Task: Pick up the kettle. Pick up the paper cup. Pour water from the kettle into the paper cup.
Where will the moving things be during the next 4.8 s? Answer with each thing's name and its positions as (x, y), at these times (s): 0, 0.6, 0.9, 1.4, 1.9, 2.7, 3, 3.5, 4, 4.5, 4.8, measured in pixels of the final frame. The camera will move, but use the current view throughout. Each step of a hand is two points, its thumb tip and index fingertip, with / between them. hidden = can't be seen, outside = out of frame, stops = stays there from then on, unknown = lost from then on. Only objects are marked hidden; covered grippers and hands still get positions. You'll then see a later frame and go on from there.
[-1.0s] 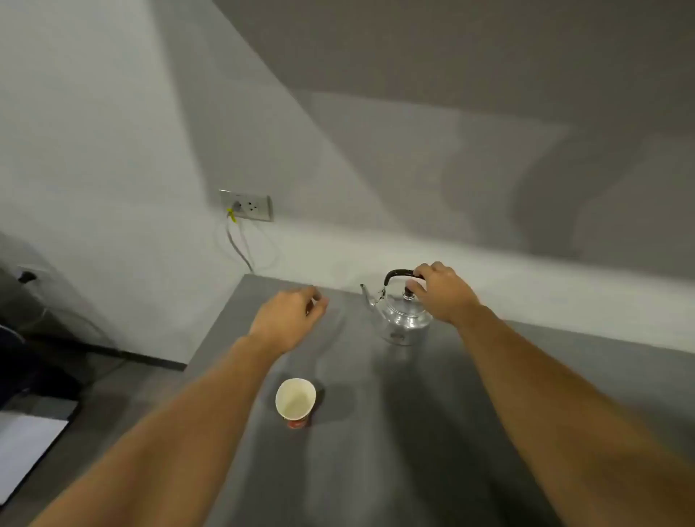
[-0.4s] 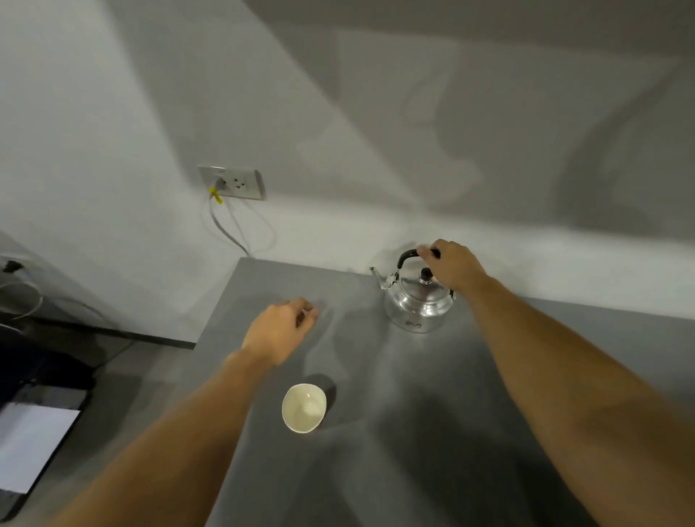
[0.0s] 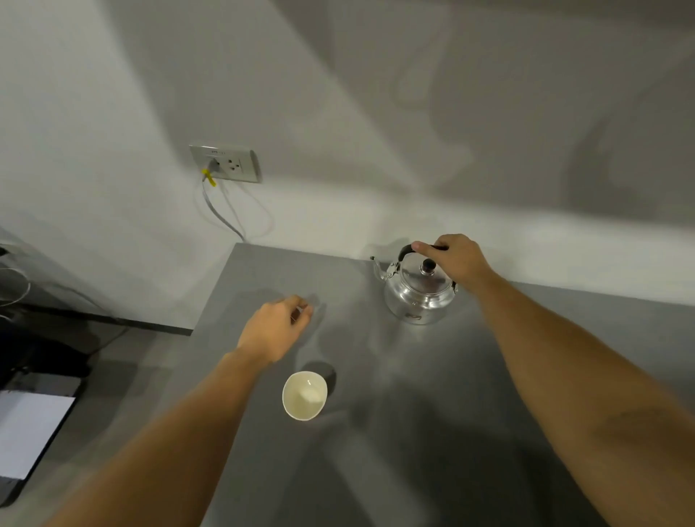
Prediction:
silver metal kettle with black handle: (419, 289) (415, 353) (408, 389) (386, 424) (383, 423) (383, 417) (385, 415) (389, 412) (393, 412) (393, 408) (393, 406)
left hand: (309, 306)/(305, 309) (278, 388)/(288, 370) (297, 433)/(296, 375) (320, 429)/(311, 383) stops
right hand: (414, 241)/(435, 261) (407, 301)/(436, 320) (390, 346)/(426, 363) (346, 383)/(391, 395) (320, 382)/(372, 392) (307, 372)/(348, 382) (310, 373)/(346, 380) (306, 372)/(340, 378) (308, 373)/(336, 375) (307, 372)/(332, 375) (305, 371)/(328, 373)

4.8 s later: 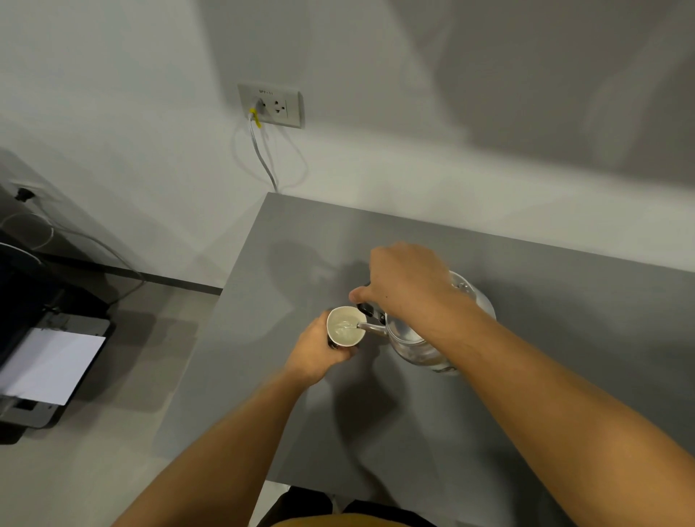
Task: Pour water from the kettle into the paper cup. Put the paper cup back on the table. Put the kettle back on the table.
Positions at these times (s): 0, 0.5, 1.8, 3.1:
silver metal kettle with black handle: (438, 322) (438, 322) (443, 345) (449, 228)
left hand: (358, 352)/(347, 318) (358, 352)/(347, 318) (363, 357)/(347, 318) (353, 232)/(351, 245)
right hand: (358, 290)/(384, 288) (361, 291)/(387, 290) (411, 298)/(463, 304) (450, 179)/(463, 204)

